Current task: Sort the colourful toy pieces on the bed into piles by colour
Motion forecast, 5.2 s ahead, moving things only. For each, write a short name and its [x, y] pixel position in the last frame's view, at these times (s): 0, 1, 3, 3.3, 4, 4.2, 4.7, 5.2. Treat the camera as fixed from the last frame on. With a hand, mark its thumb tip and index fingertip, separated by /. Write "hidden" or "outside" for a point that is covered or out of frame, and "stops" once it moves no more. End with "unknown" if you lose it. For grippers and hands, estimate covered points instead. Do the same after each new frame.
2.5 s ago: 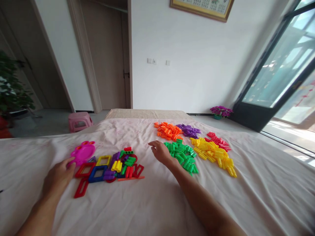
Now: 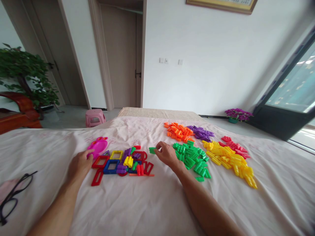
green toy block: [134, 166] [134, 166] [134, 166] [134, 166] [134, 166] [134, 166] [152, 145] hidden
right hand: [156, 150]/[156, 150] [186, 142]/[183, 142] [179, 139]/[177, 143] [146, 155]/[143, 158] [133, 165]/[134, 165] [136, 166]/[134, 165] [153, 147]/[152, 146] [183, 147]/[181, 146]

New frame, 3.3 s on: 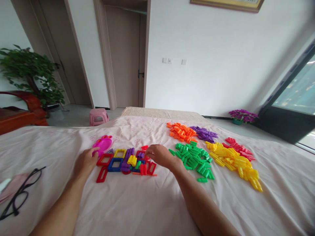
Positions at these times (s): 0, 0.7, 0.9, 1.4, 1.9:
green toy block: [138, 165] [138, 165] [137, 165] [155, 145] hidden
right hand: [149, 154]/[146, 157] [137, 164]/[138, 164] [139, 165]/[137, 164] [157, 146]/[155, 145] [186, 147]/[184, 146]

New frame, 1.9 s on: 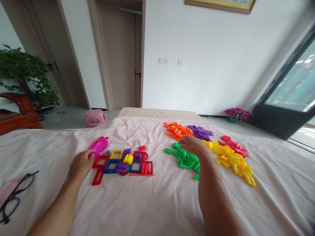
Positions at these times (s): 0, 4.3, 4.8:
right hand: [182, 146]/[180, 145] [145, 157]/[141, 152] [142, 151]/[139, 150]

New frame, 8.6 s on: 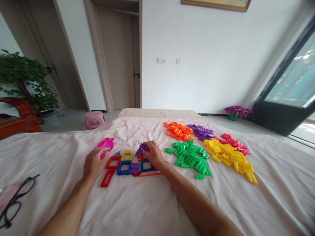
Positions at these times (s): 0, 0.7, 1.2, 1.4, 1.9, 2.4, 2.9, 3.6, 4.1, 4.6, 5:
purple toy block: [143, 148] [155, 138] [203, 127] hidden hidden hidden hidden hidden hidden hidden hidden
purple toy block: [138, 153] [138, 153] [138, 153] [138, 153] [138, 153] [136, 152] [177, 133] hidden hidden hidden hidden
small orange toy block: hidden [140, 158] [140, 158] [140, 158] [140, 158] [140, 158] [140, 158] [140, 158] [140, 159] [151, 148] [181, 131]
left hand: [108, 152]/[110, 150] [111, 152]/[113, 149] [103, 154]/[103, 151] [103, 153]/[103, 151] [104, 153]/[105, 151] stops
right hand: [145, 152]/[142, 144] [154, 139]/[153, 136] [201, 130]/[200, 129] unknown

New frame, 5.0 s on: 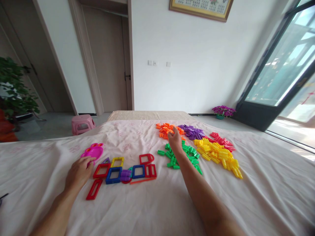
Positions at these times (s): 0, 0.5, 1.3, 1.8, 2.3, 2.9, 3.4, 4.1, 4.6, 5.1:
purple toy block: [126, 175] [126, 175] [156, 141] hidden hidden hidden hidden hidden hidden hidden
right hand: [168, 133]/[170, 127] [128, 171]/[127, 162] [153, 142]/[153, 144] [179, 132]/[182, 130] [151, 151]/[148, 147] [150, 154]/[145, 152] [158, 144]/[153, 142] [181, 132]/[178, 135] [147, 162]/[141, 157] [146, 162]/[144, 154]

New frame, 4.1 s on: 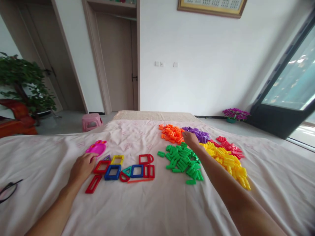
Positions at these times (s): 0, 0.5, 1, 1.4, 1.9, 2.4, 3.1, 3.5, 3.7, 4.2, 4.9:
red square magnetic tile: [102, 167] [102, 167] [102, 167] [102, 166] hidden hidden [128, 162] [126, 160] [130, 163] [127, 160] [129, 163]
red square magnetic tile: [144, 159] [144, 159] [146, 157] [145, 156] [145, 156] [137, 161] [133, 164] [128, 159] [132, 163] [129, 160] [131, 163]
purple triangle magnetic tile: [107, 158] [107, 158] [107, 158] [107, 158] [107, 158] [117, 155] [133, 151] [132, 148] [136, 151] [139, 160] hidden
red semicircle magnetic tile: [151, 159] hidden hidden hidden hidden hidden [141, 159] [145, 159] hidden hidden hidden
left hand: [95, 157]/[98, 155] [95, 156]/[98, 155] [95, 156]/[97, 156] [99, 165]/[96, 168] unknown
right hand: [183, 134]/[181, 137] [146, 162]/[141, 156] [146, 162]/[144, 154] [146, 158]/[143, 151] [146, 151]/[146, 154] [142, 151]/[138, 151] [133, 157]/[135, 156] [142, 150]/[142, 151] [140, 151]/[138, 158] [141, 151]/[139, 147] [124, 174]/[125, 155]

